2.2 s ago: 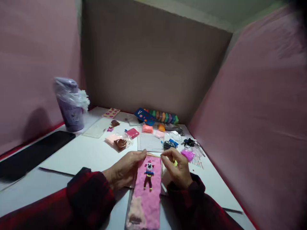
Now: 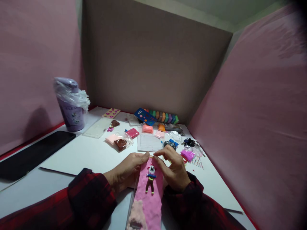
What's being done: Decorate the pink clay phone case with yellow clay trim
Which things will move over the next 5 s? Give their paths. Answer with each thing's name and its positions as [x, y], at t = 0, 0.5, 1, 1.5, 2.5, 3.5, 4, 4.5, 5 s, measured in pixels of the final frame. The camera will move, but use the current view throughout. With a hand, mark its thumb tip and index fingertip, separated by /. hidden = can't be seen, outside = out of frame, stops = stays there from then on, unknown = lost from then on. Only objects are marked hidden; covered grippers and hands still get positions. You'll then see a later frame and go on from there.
pink clay phone case with cartoon figure: [148, 193] [148, 194] [146, 193] [146, 192] [146, 188] [150, 183] [147, 188] stops
thin yellow clay strip: [154, 157] [154, 158] [153, 157] [153, 156] [153, 153] [152, 149] [152, 153] stops
left hand: [152, 152]/[156, 164] [152, 152]/[157, 165] [151, 151]/[155, 164] [150, 151]/[155, 162] [149, 150]/[156, 156] [146, 146]/[155, 149] [149, 150]/[150, 149] stops
right hand: [157, 157]/[155, 158] [155, 157]/[156, 161] [159, 158]/[159, 161] [161, 157]/[161, 161] [166, 154]/[165, 157] [162, 153]/[162, 162] [157, 158]/[159, 167] stops

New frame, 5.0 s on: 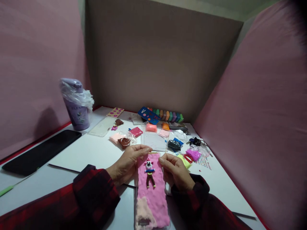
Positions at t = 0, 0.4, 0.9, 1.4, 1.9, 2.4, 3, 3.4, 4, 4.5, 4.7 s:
pink clay phone case with cartoon figure: [151, 189] [150, 191] [148, 193] [148, 193] [149, 193] [150, 191] [151, 188] [150, 189] [155, 172] [156, 174] [156, 175]
thin yellow clay strip: [155, 152] [154, 153] hidden hidden hidden [154, 154] [154, 151] [154, 152] [161, 144] stops
left hand: [153, 150]/[153, 150] [153, 148]/[152, 149] [156, 152]/[152, 151] [156, 153]/[154, 152] [157, 151]/[154, 151] [154, 150]/[152, 149] [151, 147]/[151, 149] [153, 148]/[151, 148] [150, 146]/[155, 147] [152, 149]/[161, 150] [152, 147]/[163, 150]
right hand: [159, 158]/[162, 166] [157, 159]/[161, 167] [156, 159]/[159, 167] [155, 160]/[159, 168] [155, 160]/[160, 168] [157, 158]/[162, 167] [159, 157]/[163, 166] [158, 157]/[163, 166] [166, 150]/[171, 160] [167, 149]/[168, 157] [167, 149]/[168, 156]

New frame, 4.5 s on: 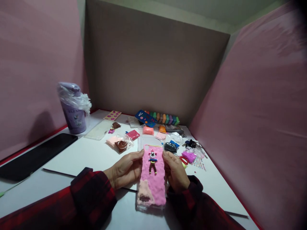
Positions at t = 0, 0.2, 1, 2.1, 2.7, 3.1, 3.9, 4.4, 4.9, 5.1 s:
pink clay phone case with cartoon figure: [152, 176] [153, 177] [154, 176] [150, 177] [153, 184] [154, 186] [153, 189] [153, 190] [153, 188] [154, 185]
thin yellow clay strip: [156, 146] [157, 147] [158, 148] [153, 149] [151, 153] [151, 153] [150, 155] [149, 156] [150, 154] [151, 152]
left hand: [149, 152]/[158, 152] [148, 149]/[159, 152] [150, 150]/[161, 151] [144, 149]/[145, 145] [148, 154]/[146, 155] [147, 154]/[145, 157] [147, 152]/[144, 154] [147, 154]/[145, 153] [147, 153]/[145, 152] [145, 151]/[144, 150]
right hand: [163, 151]/[164, 159] [163, 151]/[164, 158] [172, 147]/[167, 150] [160, 155]/[161, 159] [158, 157]/[159, 162] [158, 158]/[158, 162] [156, 160]/[156, 164] [156, 162]/[156, 165] [159, 160]/[158, 163] [161, 159]/[160, 161]

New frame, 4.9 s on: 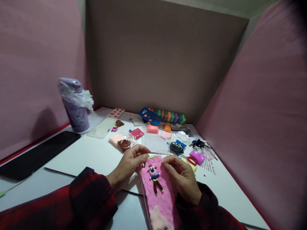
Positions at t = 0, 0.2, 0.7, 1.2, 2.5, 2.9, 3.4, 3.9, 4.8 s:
pink clay phone case with cartoon figure: [159, 195] [159, 191] [160, 183] [159, 182] stops
thin yellow clay strip: [155, 156] [156, 154] [160, 149] stops
left hand: [151, 154]/[149, 153] [150, 153]/[148, 151] [155, 158]/[162, 156] [154, 155]/[161, 151] stops
right hand: [165, 163]/[164, 166] [167, 162]/[166, 164] [170, 157]/[170, 157] [169, 158]/[168, 158] [168, 157]/[170, 162] [170, 156]/[171, 163] [168, 158]/[169, 162] [170, 156]/[171, 162] [169, 156]/[172, 163]

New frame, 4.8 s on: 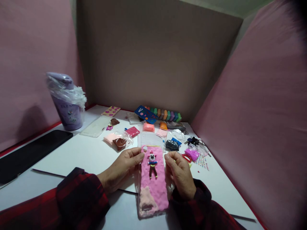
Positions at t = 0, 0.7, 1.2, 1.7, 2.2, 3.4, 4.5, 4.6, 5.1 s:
pink clay phone case with cartoon figure: [153, 180] [152, 183] [152, 187] [148, 195] [146, 197] [143, 196] [144, 200] [144, 200] [141, 197]
thin yellow clay strip: [155, 146] [156, 148] [158, 151] [155, 156] [154, 159] stops
left hand: [148, 153]/[155, 150] [149, 155]/[157, 151] [150, 157]/[158, 155] [152, 157]/[160, 158] [154, 160]/[158, 162] [151, 158]/[157, 158] [154, 162]/[157, 164] [154, 163]/[158, 164] [152, 160]/[157, 159]
right hand: [165, 154]/[168, 161] [170, 151]/[169, 156] [169, 150]/[171, 158] [162, 156]/[168, 165] [162, 156]/[167, 166] [164, 160]/[160, 161] [162, 158]/[167, 168] [161, 158]/[167, 168] [162, 164]/[163, 167]

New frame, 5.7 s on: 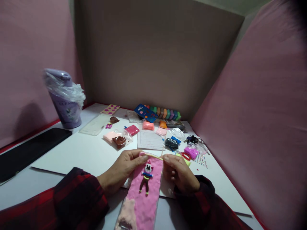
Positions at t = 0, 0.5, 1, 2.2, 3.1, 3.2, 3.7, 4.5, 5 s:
right hand: [163, 156]/[171, 167] [164, 154]/[171, 166] [164, 153]/[161, 164] [159, 162]/[163, 167] [157, 161]/[158, 166] [157, 161]/[158, 166] [162, 161]/[158, 162] [164, 157]/[160, 160] [167, 165]/[158, 154]

